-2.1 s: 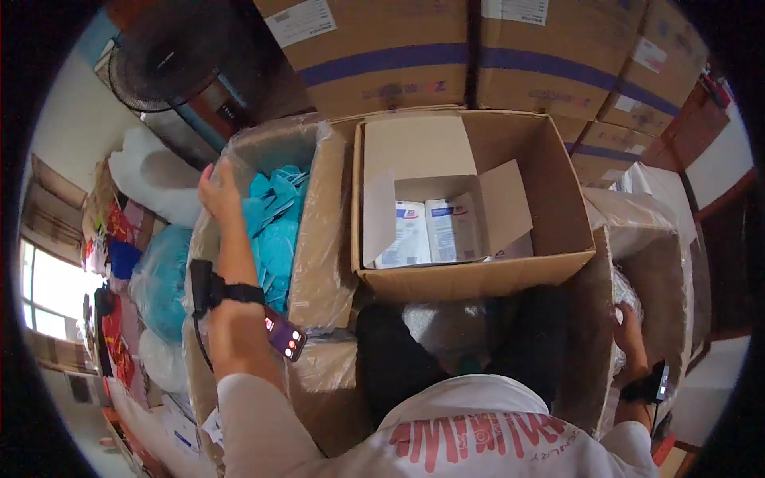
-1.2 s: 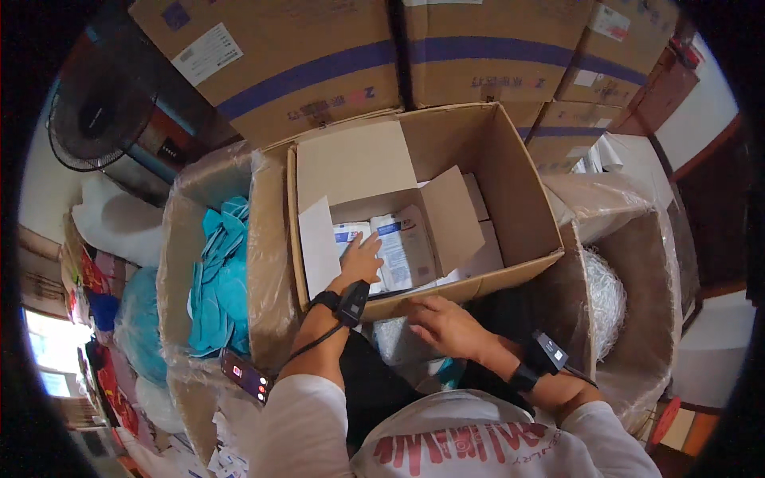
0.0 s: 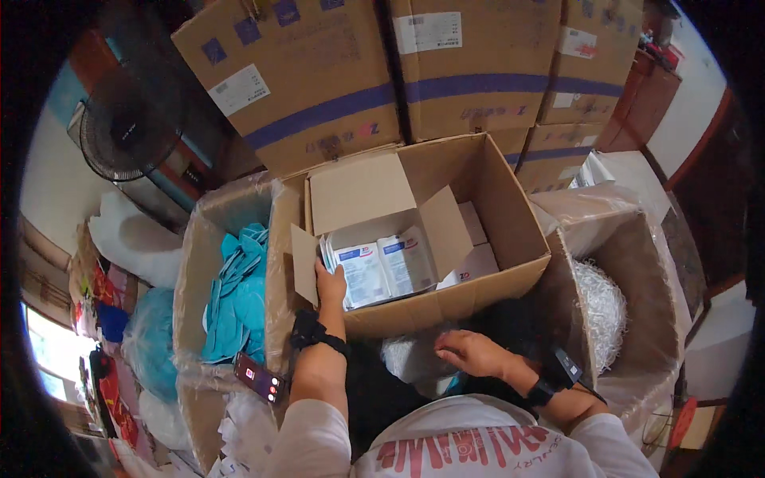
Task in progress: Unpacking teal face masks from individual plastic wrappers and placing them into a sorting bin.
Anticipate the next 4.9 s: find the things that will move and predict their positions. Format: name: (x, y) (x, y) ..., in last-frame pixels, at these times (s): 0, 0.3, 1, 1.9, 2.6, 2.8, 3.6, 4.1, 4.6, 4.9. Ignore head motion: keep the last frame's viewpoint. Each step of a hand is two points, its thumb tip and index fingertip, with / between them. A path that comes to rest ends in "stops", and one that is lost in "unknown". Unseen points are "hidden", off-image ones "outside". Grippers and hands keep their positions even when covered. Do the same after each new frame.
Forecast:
white and blue plastic mask wrappers: (327, 253) (333, 253) (330, 262) (385, 370) (408, 394) (409, 392) (406, 428) (367, 395) (395, 402) (391, 403)
teal face mask: hidden hidden hidden hidden hidden hidden hidden (378, 362) (408, 362) (513, 270)
left hand: (336, 267)/(317, 257) (346, 267)/(332, 252) (327, 267)/(315, 244) (372, 311)/(376, 297) (413, 338)/(413, 324) (410, 345)/(408, 338) (406, 374)/(408, 381) (348, 338)/(350, 338) (360, 345)/(361, 342) (342, 353)/(346, 347)
right hand: (443, 356)/(441, 349) (449, 360)/(447, 353) (451, 361)/(448, 354) (472, 306)/(464, 300) (459, 346)/(449, 343) (454, 358)/(444, 355) (430, 397)/(433, 389) (450, 429)/(457, 417) (438, 364)/(431, 349) (562, 272)/(539, 262)

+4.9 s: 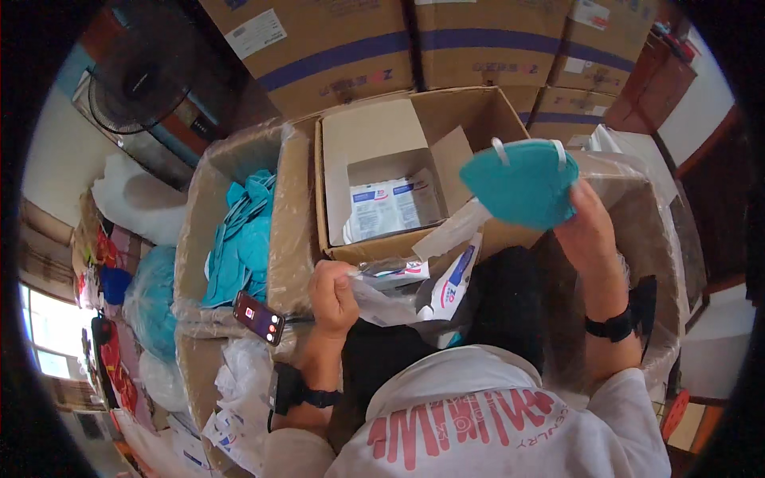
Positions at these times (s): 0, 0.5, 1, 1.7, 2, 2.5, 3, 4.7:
white and blue plastic mask wrappers: (400, 293) (388, 302) (392, 318) (221, 352) (208, 418) (215, 412) stops
teal face mask: (521, 184) (448, 322) (458, 332) (540, 242) (515, 271) (472, 322) (489, 203) (423, 333)
teal face mask: hidden hidden hidden (498, 147) (485, 190) (422, 251) (395, 279) (414, 334)
left hand: (345, 273)/(349, 269) (373, 293)/(373, 287) (388, 294)/(389, 288) (194, 355)/(187, 360) (201, 423)/(198, 425) (403, 256)/(417, 248) (383, 283)/(389, 271) (434, 265)/(432, 260)
right hand: (569, 187)/(546, 179) (415, 284)/(407, 277) (413, 301)/(412, 290) (527, 169)/(512, 179) (516, 200)/(507, 212) (459, 255)/(448, 257) (524, 206)/(519, 197) (421, 310)/(428, 300)

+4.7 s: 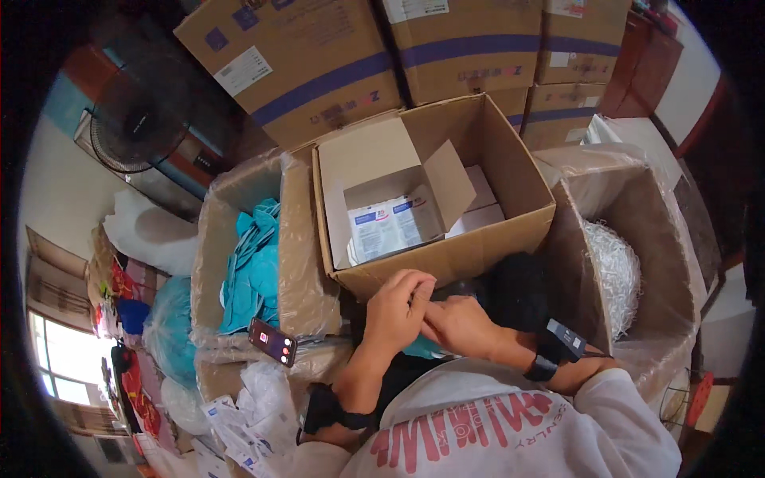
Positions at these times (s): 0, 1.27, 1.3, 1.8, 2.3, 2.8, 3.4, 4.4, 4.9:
teal face mask: (423, 348) (401, 402) (405, 396) (385, 418) (380, 372) (375, 309) (341, 272) (392, 397) (387, 406)
teal face mask: (415, 349) (392, 405) (394, 399) (376, 423) (371, 377) (366, 314) (334, 279) (384, 400) (378, 408)
white elastic mask straps: hidden hidden hidden hidden hidden (417, 328) (396, 306) (414, 336) (431, 364)
left hand: (428, 282)/(428, 277) (416, 356)/(428, 347) (411, 346)/(423, 336) (431, 384)/(429, 398) (439, 415)/(437, 412) (334, 219)/(356, 242) (293, 195)/(309, 209) (413, 342)/(424, 352) (431, 378)/(430, 375)
right hand: (421, 326)/(427, 316) (436, 337)/(435, 342) (435, 344)/(434, 348) (437, 394)/(437, 388) (527, 388)/(532, 390) (471, 237)/(465, 255) (417, 295)/(405, 335) (435, 338)/(442, 338) (444, 384)/(450, 380)

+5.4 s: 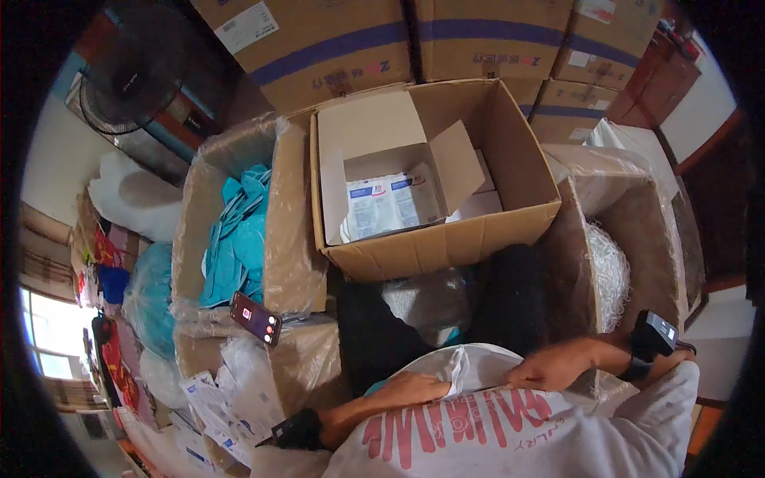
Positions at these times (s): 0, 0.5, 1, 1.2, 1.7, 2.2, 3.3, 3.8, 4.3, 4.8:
teal face mask: (378, 388) (366, 377) (354, 366) (364, 353) (415, 358) (403, 259) (385, 256) (343, 210) (372, 233) (404, 254)
teal face mask: (373, 391) (361, 381) (349, 370) (357, 358) (409, 358) (399, 266) (377, 261) (334, 219) (361, 240) (393, 262)
white elastic mask straps: (459, 378) (427, 368) (391, 344) (394, 348) hidden hidden (445, 258) (383, 362) (402, 280) (357, 343)
left hand: (437, 402)/(439, 395) (431, 384)/(427, 375) (388, 310)/(386, 309) (380, 281)/(388, 297) (374, 246)/(393, 271) (379, 170)/(389, 198) (322, 191)/(349, 216) (261, 184)/(285, 194) (284, 191)/(312, 202) (347, 193)/(360, 209)
right hand: (515, 394)/(509, 397) (551, 321)/(552, 338) (443, 287)/(441, 277) (404, 328)/(389, 284) (379, 339)/(385, 339) (385, 358)/(403, 348) (418, 275)/(416, 273) (369, 365)/(369, 359) (388, 278)/(391, 266) (353, 346)/(347, 340)

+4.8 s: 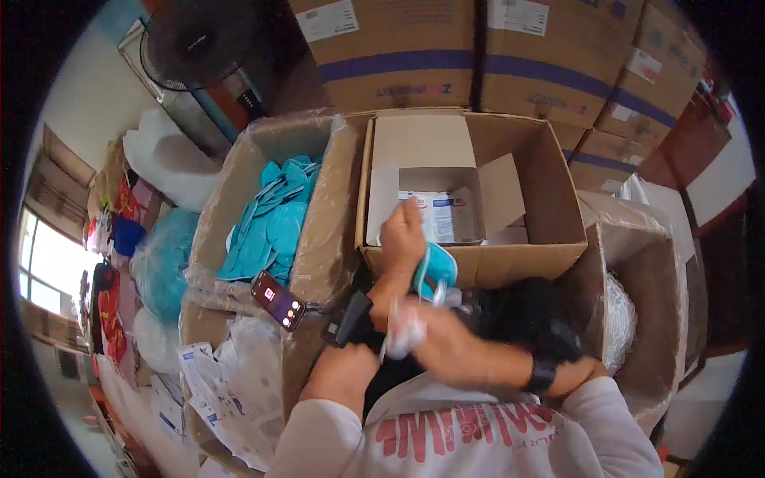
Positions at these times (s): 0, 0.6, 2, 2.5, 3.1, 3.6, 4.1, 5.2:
teal face mask: (438, 269) (278, 229) hidden hidden hidden hidden hidden hidden
teal face mask: (429, 274) (250, 222) hidden hidden hidden hidden hidden hidden
white elastic mask straps: (403, 335) (624, 301) hidden hidden hidden hidden hidden hidden
white and blue plastic mask wrappers: (430, 216) (430, 216) (445, 188) (458, 291) (436, 378) (408, 325) (444, 322) (423, 300)
teal face mask: hidden hidden hidden hidden hidden (409, 297) (447, 292) (489, 303)
left hand: (405, 199)/(411, 217) (224, 180)/(219, 182) (410, 186)/(410, 180) (449, 269)/(450, 267) (457, 329)/(454, 339) (383, 269)/(385, 270) (406, 270)/(409, 269) (384, 268)/(388, 272)
right hand: (399, 336)/(392, 331) (635, 321)/(639, 316) (548, 251)/(552, 230) (488, 309)/(491, 295) (467, 344)/(476, 335) (450, 391)/(466, 379) (462, 310)/(466, 301) (520, 249)/(512, 255)

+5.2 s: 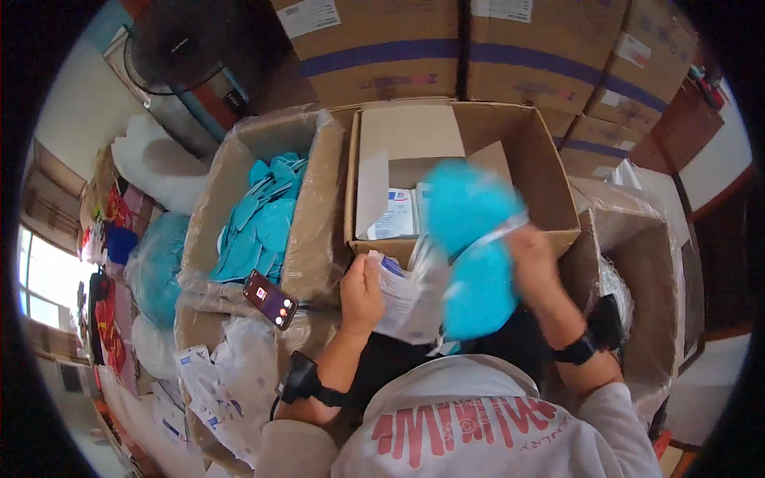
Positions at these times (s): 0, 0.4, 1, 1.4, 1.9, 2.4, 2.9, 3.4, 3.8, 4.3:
white and blue plastic mask wrappers: (409, 293) (230, 305) (217, 389) stops
teal face mask: (480, 293) (583, 277) (497, 311) (545, 246) (456, 270) (448, 290) (447, 297) (433, 311) (437, 342) (398, 318)
teal face mask: (469, 208) (576, 220) (472, 238) (401, 248) (430, 278) (440, 294) (441, 301) (427, 315) (432, 343) (390, 321)
left hand: (372, 261)/(377, 265) (193, 321)/(192, 310) (344, 301)/(356, 293) (394, 246)/(397, 236) (409, 264)/(433, 257) (423, 281)/(437, 271) (433, 291)/(437, 286) (447, 279)/(445, 260) (471, 280)/(461, 279) (404, 247)/(402, 263)
right hand: (510, 237)/(502, 242) (601, 242)/(585, 240) (506, 252)/(502, 265) (568, 249)/(560, 241) (480, 295)/(472, 283) (472, 316)/(463, 305) (498, 308)/(495, 289) (453, 310)/(459, 305) (446, 324)/(453, 319) (463, 319)/(461, 319)

